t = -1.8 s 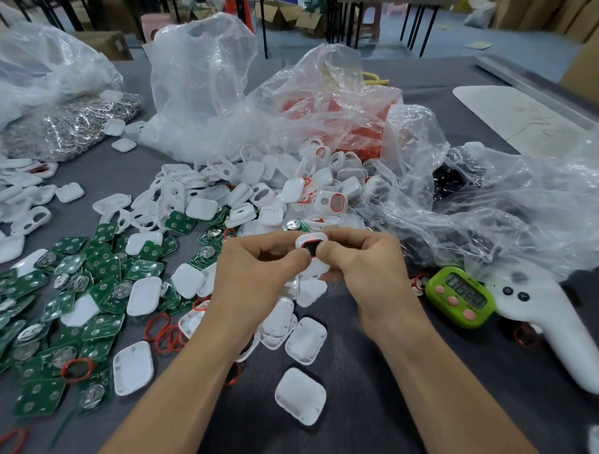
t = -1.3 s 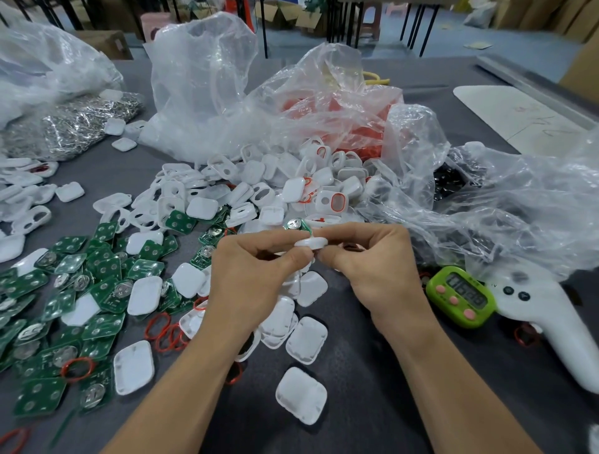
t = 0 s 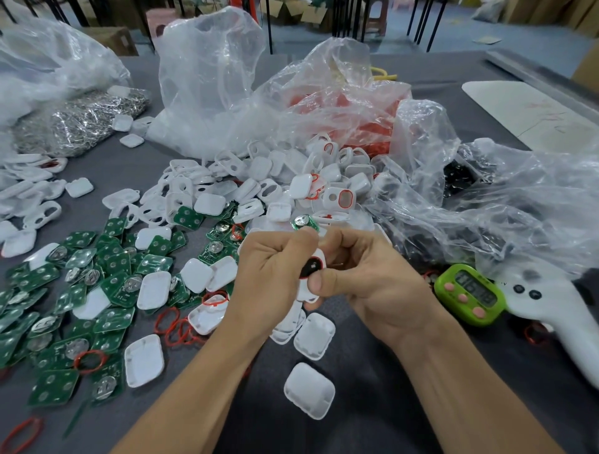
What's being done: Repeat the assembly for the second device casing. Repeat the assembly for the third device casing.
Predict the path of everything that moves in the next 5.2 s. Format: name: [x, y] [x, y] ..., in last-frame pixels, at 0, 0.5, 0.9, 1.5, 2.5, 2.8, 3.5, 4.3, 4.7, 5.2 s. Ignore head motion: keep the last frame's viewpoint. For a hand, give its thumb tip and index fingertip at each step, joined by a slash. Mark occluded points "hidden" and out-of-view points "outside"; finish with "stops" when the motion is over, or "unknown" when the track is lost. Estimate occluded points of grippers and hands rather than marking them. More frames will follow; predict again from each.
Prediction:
assembled white device casing with black face: [311, 274] [303, 274] [289, 263] [309, 250] [315, 249] [314, 249] [318, 250] [424, 301] [426, 325] [426, 325]
assembled white device casing with black face: hidden hidden hidden hidden hidden hidden hidden [417, 339] [401, 340] [366, 331]
left hand: [313, 234]/[283, 276] [311, 231]/[281, 272] [294, 225]/[291, 254] [297, 237]/[299, 246] [312, 243]/[320, 228] [306, 242]/[315, 230] [304, 242]/[316, 227] [283, 231]/[296, 220] [277, 237]/[296, 227] [231, 235]/[224, 195]
right hand: [304, 289]/[316, 268] [300, 282]/[307, 264] [295, 256]/[291, 248] [312, 253]/[308, 239] [318, 256]/[312, 239] [319, 257]/[312, 239] [316, 271]/[310, 239] [439, 314]/[413, 294] [403, 389]/[394, 348] [308, 230]/[299, 200]

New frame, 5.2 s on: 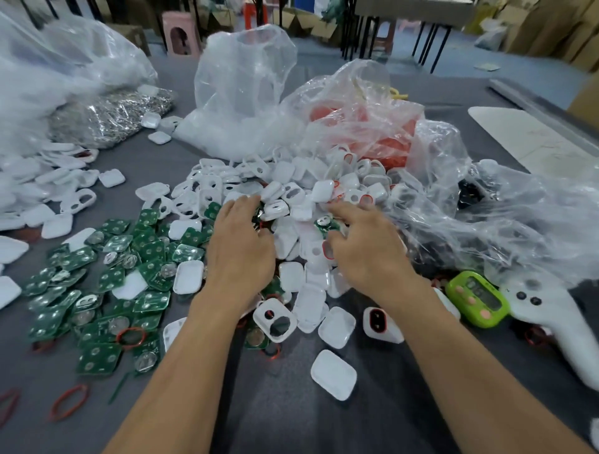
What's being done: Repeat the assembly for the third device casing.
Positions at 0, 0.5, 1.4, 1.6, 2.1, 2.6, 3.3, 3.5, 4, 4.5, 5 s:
white front shell with cutouts: hidden hidden [291, 194] [299, 192] [278, 217] [283, 220] [285, 225] [316, 236] [328, 242] stops
red oval ring: hidden hidden hidden hidden hidden hidden hidden [370, 210] [347, 216] [340, 230] [339, 233]
left hand: [261, 230]/[255, 193] [256, 218]/[261, 208] [260, 217]/[262, 195] [279, 198]/[275, 177] [279, 213]/[285, 208] [288, 221]/[292, 213] [293, 222]/[300, 207] [314, 234]/[331, 217] [320, 244]/[326, 232] [325, 222]/[343, 224] [312, 206]/[340, 228]
right hand: [333, 230]/[325, 203] [272, 184]/[267, 167] [288, 201]/[284, 182] [292, 183]/[286, 190] [435, 264]/[418, 261] [430, 275]/[390, 258] [407, 257]/[395, 255] [367, 220]/[368, 209] [349, 236]/[347, 224] [330, 245]/[335, 230] [335, 242]/[334, 232]

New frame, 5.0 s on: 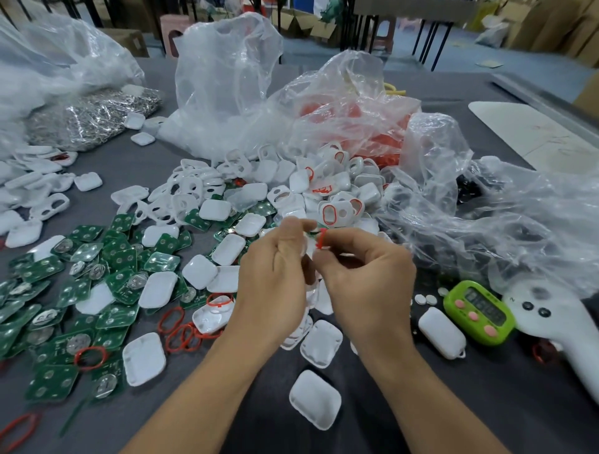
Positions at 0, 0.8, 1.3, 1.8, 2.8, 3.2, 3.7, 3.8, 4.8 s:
white front shell with cutouts: [310, 247] [319, 265] [316, 279] [313, 281] [288, 243] [273, 234] [289, 247] [295, 251] [324, 258]
red oval ring: [321, 240] [325, 255] [325, 267] [312, 257] [291, 240] [275, 229] [291, 238] [297, 241] [321, 249]
left hand: [290, 211]/[323, 233] [318, 228]/[334, 257] [317, 252]/[320, 280] [319, 250]/[324, 282] [305, 257]/[303, 236] [293, 246]/[290, 224] [283, 225]/[313, 220] [295, 230]/[314, 226] [326, 249]/[329, 231]
right hand: [318, 250]/[314, 238] [332, 252]/[319, 232] [317, 291]/[327, 242] [315, 268]/[299, 235] [366, 233]/[356, 230] [397, 285]/[381, 281] [406, 293]/[392, 292] [393, 294]/[387, 291] [378, 285]/[386, 289]

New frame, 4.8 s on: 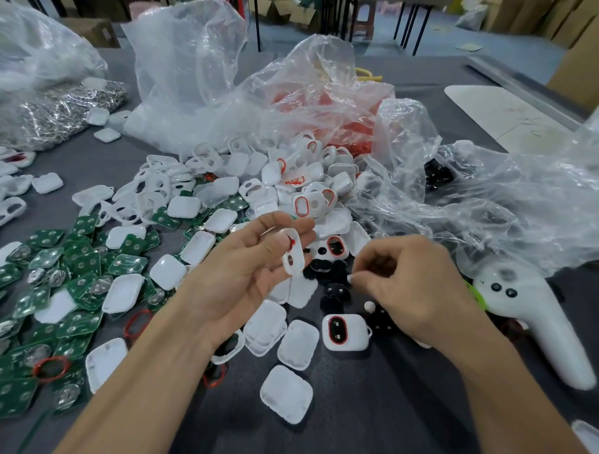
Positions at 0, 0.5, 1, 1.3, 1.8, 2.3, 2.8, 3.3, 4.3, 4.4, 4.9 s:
white front shell with cutouts: [292, 251] [300, 257] [304, 262] [304, 265] [307, 270] [308, 274] [309, 266] [310, 267] stops
red oval ring: [289, 242] [289, 256] [293, 260] [295, 264] [304, 269] [305, 272] [300, 264] [301, 265] [309, 267] stops
small white round button: [350, 278] [318, 252] [327, 260] [321, 260] hidden hidden hidden hidden hidden hidden hidden
left hand: [293, 242]/[297, 223] [300, 284]/[292, 219] [303, 293]/[300, 227] [302, 294]/[309, 234] [308, 300]/[321, 227] [308, 307]/[330, 228] [300, 299]/[318, 220] [303, 301]/[323, 225] [315, 297]/[329, 243] [325, 299]/[331, 245] [314, 302]/[328, 244]
right hand: [351, 275]/[357, 278] [313, 254]/[316, 252] [325, 254]/[335, 255] [318, 266]/[323, 244] [312, 278]/[312, 261] [311, 280]/[313, 267] [319, 259]/[324, 251] [323, 259]/[327, 257] [328, 254]/[329, 269] [330, 254]/[330, 268] [318, 260]/[335, 258]

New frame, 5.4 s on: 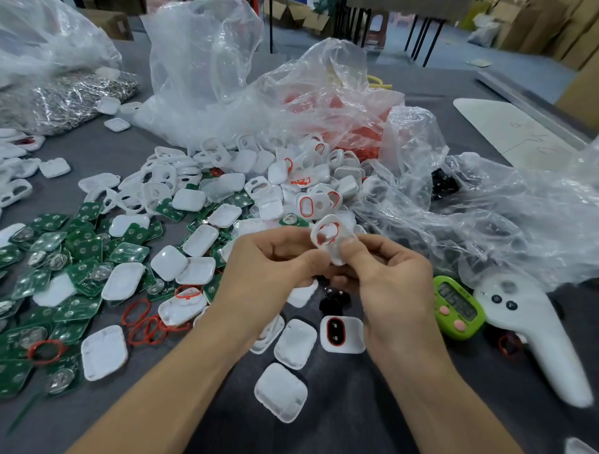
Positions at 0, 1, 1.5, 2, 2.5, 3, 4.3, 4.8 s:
white front shell with cutouts: [330, 239] [326, 249] [325, 254] [323, 253] [321, 263] [323, 263] [289, 225] [245, 204]
red oval ring: [328, 233] [326, 244] [325, 244] [325, 244] [320, 254] [321, 253] [285, 218] [242, 199]
left hand: [328, 256]/[330, 232] [327, 256]/[338, 237] [320, 264]/[332, 246] [316, 247]/[335, 258] [321, 264]/[333, 258] [313, 234]/[340, 251] [278, 214]/[306, 208] [233, 196]/[264, 190]
right hand: [337, 238]/[335, 242] [329, 253]/[320, 268] [341, 244]/[331, 259] [339, 240]/[332, 259] [332, 251]/[329, 265] [320, 244]/[325, 257] [440, 198]/[436, 203] [418, 138]/[394, 141]

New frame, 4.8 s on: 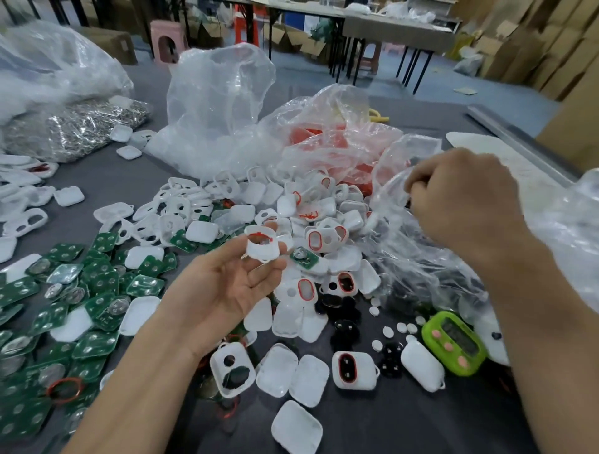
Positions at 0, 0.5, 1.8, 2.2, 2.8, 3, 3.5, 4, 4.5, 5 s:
white front shell with cutouts: [262, 243] [234, 234] [309, 271] [317, 283] [310, 278] [311, 279] [312, 280] [319, 284] [315, 286] [316, 288]
red oval ring: [259, 239] [231, 228] hidden hidden hidden hidden hidden hidden hidden hidden
translucent white plastic insert: hidden hidden [323, 274] [320, 282] [312, 277] [313, 277] [314, 278] [319, 282] [317, 284] [317, 286]
left hand: [252, 237]/[280, 229] [225, 227]/[252, 219] [308, 278]/[324, 249] [312, 285]/[329, 259] [308, 280]/[325, 253] [310, 283]/[326, 253] [310, 282]/[327, 255] [312, 286]/[329, 270] [313, 288]/[327, 266] [313, 292]/[328, 268]
right hand: [422, 186]/[400, 186] [302, 199]/[293, 192] [328, 255]/[331, 262] [306, 266]/[322, 269] [312, 282]/[307, 267] [313, 283]/[307, 269] [311, 285]/[304, 270] [325, 270]/[326, 263] [323, 278]/[322, 270] [313, 287]/[309, 275]

